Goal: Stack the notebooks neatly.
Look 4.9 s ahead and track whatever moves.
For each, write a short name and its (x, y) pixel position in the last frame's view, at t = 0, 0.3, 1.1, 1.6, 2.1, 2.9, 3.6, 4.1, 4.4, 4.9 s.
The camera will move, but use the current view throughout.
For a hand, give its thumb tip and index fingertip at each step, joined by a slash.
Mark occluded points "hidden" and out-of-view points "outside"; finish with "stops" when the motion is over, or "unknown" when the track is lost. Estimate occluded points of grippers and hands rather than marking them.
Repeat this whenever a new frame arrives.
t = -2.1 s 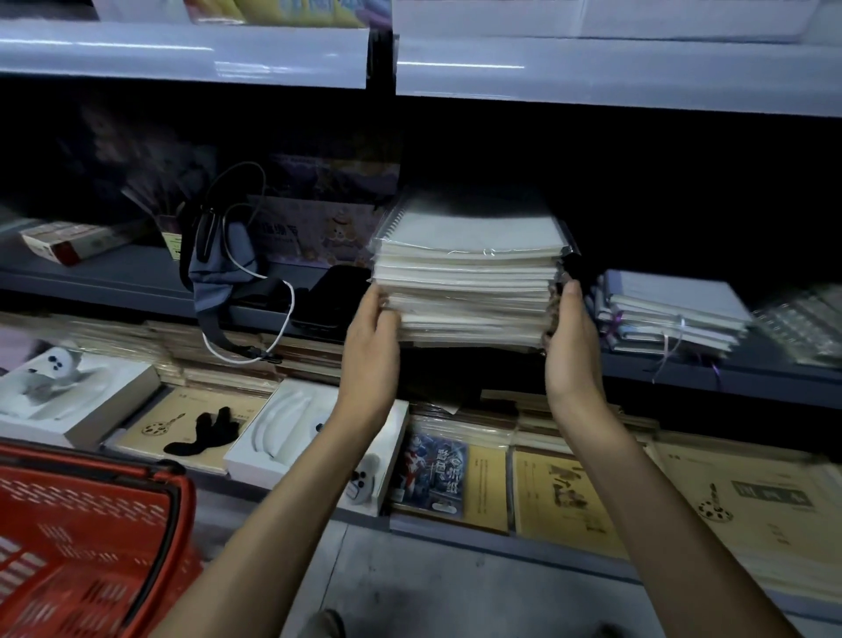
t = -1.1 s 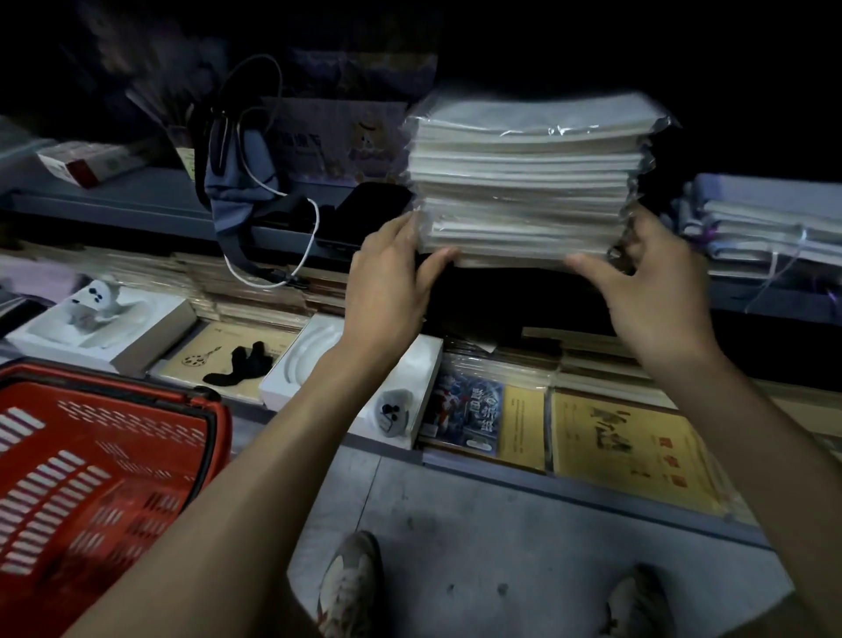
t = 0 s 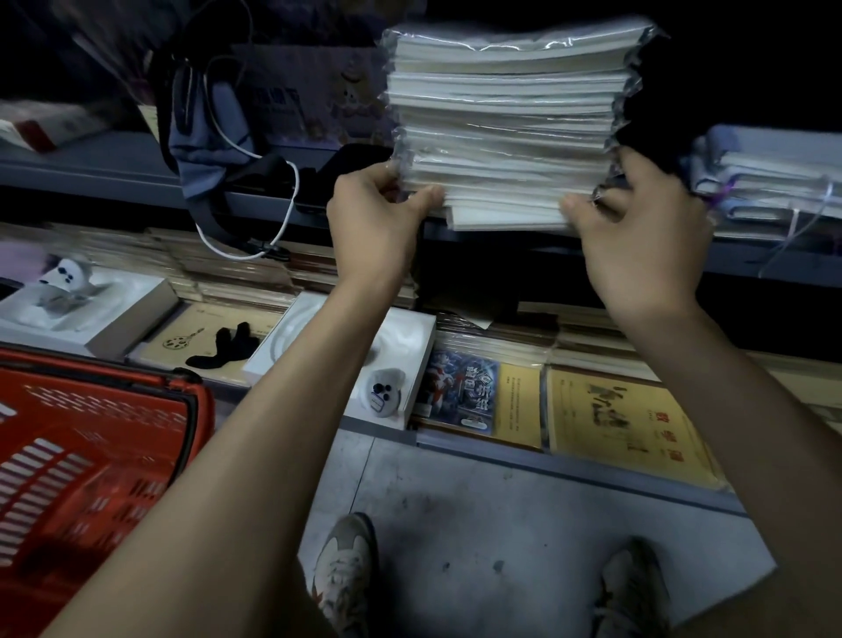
stack of plastic-wrapped white notebooks: (510, 129) (504, 130) (528, 127) (530, 129) (548, 133) (554, 133) (566, 131) (571, 128) (573, 126) (538, 119)
left hand: (443, 193)/(429, 185) (439, 205)/(420, 189) (440, 228)/(451, 184) (535, 213)/(464, 213) (492, 235)/(467, 225) (501, 235)/(470, 243) (495, 227)/(476, 251) (492, 233)/(472, 247) (496, 228)/(483, 232) (446, 196)/(415, 216)
right hand: (564, 194)/(612, 147) (554, 204)/(615, 141) (598, 192)/(642, 127) (620, 215)/(661, 162) (636, 231)/(652, 170) (609, 214)/(642, 185) (616, 216)/(646, 198) (615, 203)/(639, 198) (614, 196)/(642, 189) (571, 196)/(614, 182)

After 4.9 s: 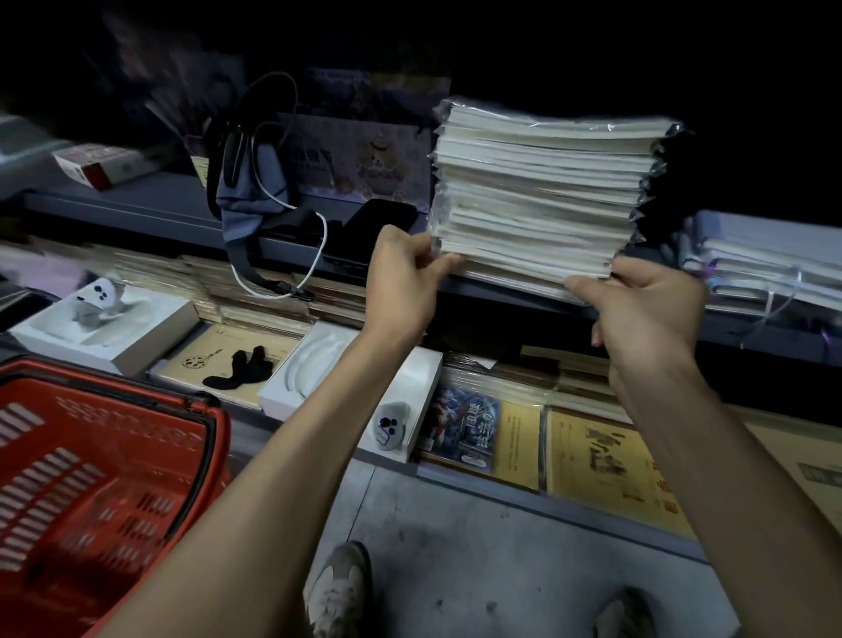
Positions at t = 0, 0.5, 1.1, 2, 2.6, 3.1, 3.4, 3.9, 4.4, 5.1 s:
stack of plastic-wrapped white notebooks: (542, 200) (528, 203) (539, 197) (532, 197) (534, 193) (540, 189) (541, 190) (544, 188) stops
left hand: (458, 257)/(430, 276) (450, 259)/(435, 271) (481, 257)/(443, 273) (473, 264)/(448, 254) (471, 282)/(458, 243) (465, 182)/(428, 155) (472, 149)/(435, 118) (467, 151)/(453, 117) (496, 141)/(445, 107) (471, 133)/(447, 118)
right hand: (569, 268)/(610, 254) (549, 287)/(601, 258) (566, 265)/(612, 242) (575, 281)/(620, 242) (582, 295)/(618, 242) (644, 224)/(682, 174) (625, 170)/(687, 130) (621, 158)/(627, 142) (625, 155)/(654, 124) (620, 133)/(617, 160)

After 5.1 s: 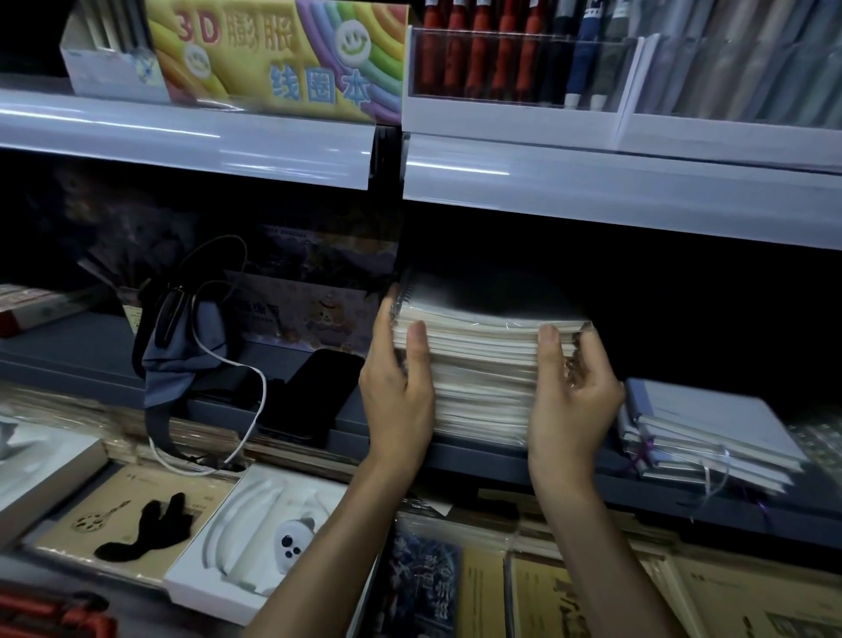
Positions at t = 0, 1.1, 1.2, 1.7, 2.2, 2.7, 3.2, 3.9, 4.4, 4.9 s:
left hand: (415, 318)/(392, 294) (433, 334)/(400, 297) (436, 331)/(398, 295) (444, 321)/(400, 290) (431, 314)/(409, 291) (426, 341)/(400, 313) (424, 341)/(410, 341) (419, 341)/(412, 343) (454, 364)/(426, 341) (454, 371)/(408, 325)
right hand: (550, 328)/(551, 355) (544, 341)/(556, 376) (544, 341)/(557, 376) (568, 322)/(560, 356) (557, 323)/(566, 373) (564, 345)/(556, 333) (555, 351)/(543, 363) (540, 367)/(567, 333) (543, 375)/(534, 370) (534, 381)/(565, 345)

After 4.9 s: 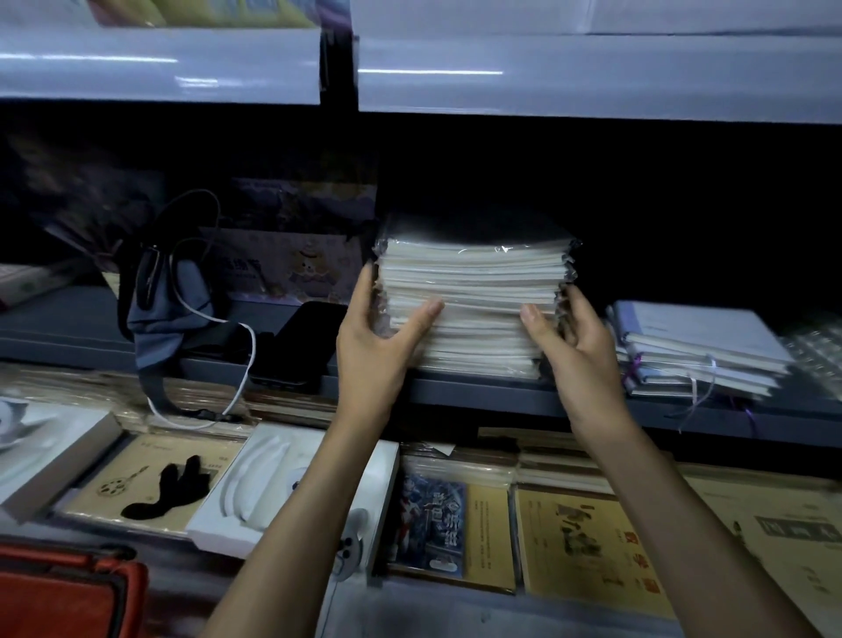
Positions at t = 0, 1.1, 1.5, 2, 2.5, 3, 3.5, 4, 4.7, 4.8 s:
left hand: (438, 305)/(390, 266) (421, 324)/(402, 288) (422, 327)/(382, 288) (419, 312)/(376, 281) (415, 300)/(390, 275) (409, 296)/(392, 289) (417, 284)/(373, 257) (403, 281)/(381, 295) (361, 314)/(371, 308) (353, 318)/(381, 327)
right hand: (520, 309)/(551, 274) (515, 307)/(520, 289) (523, 309)/(517, 291) (519, 309)/(516, 298) (506, 306)/(520, 284) (515, 300)/(508, 314) (514, 292)/(541, 268) (519, 294)/(513, 306) (480, 348)/(534, 307) (488, 347)/(536, 311)

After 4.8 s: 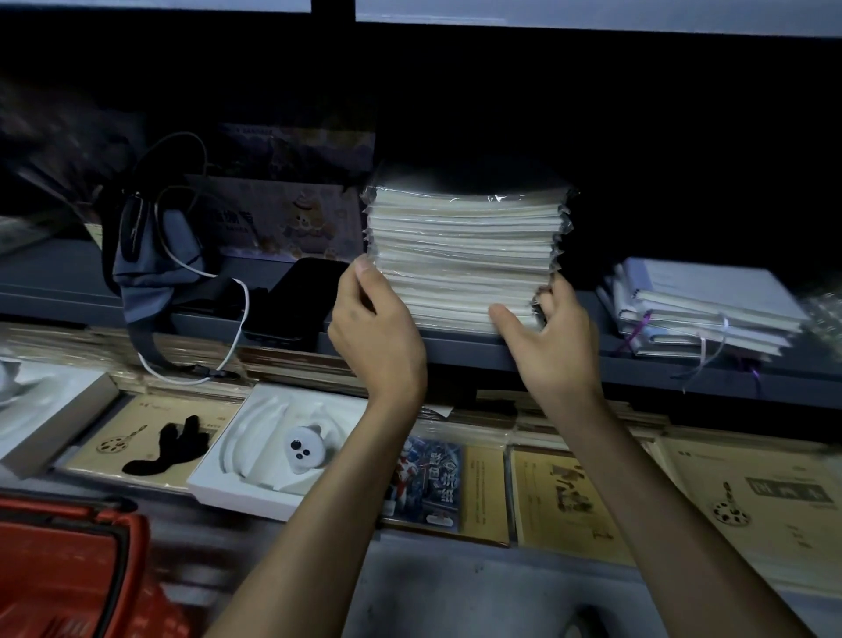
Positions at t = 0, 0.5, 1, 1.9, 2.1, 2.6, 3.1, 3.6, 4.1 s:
left hand: (351, 270)/(380, 283) (361, 265)/(379, 258) (385, 286)/(374, 249) (398, 283)/(365, 239) (400, 284)/(372, 240) (402, 318)/(389, 280) (430, 320)/(387, 284) (428, 304)/(379, 280) (423, 296)/(377, 293)
right hand: (491, 304)/(543, 268) (519, 288)/(559, 248) (522, 300)/(535, 254) (528, 325)/(546, 258) (526, 325)/(554, 257) (543, 324)/(555, 277) (523, 331)/(558, 277) (515, 321)/(565, 271) (507, 307)/(552, 274)

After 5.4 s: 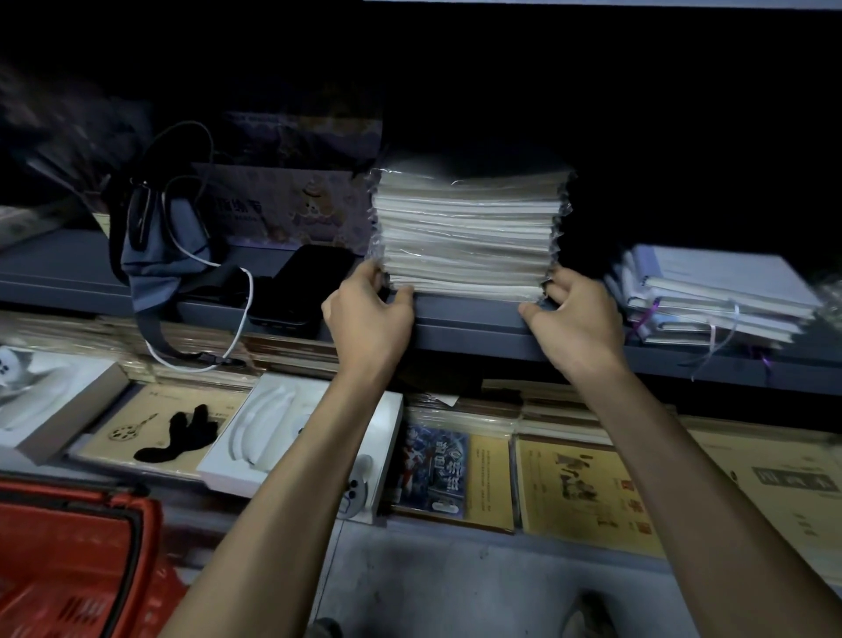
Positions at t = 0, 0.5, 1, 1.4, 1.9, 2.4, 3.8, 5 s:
left hand: (409, 285)/(399, 274) (429, 278)/(400, 281) (427, 275)/(395, 268) (432, 270)/(400, 284) (411, 280)/(393, 292) (414, 280)/(396, 284) (402, 257)/(384, 255) (412, 254)/(398, 265)
right hand: (519, 301)/(535, 270) (523, 301)/(540, 269) (531, 309)/(532, 263) (531, 302)/(537, 263) (519, 281)/(542, 262) (508, 287)/(543, 262) (528, 276)/(547, 268) (523, 264)/(553, 252)

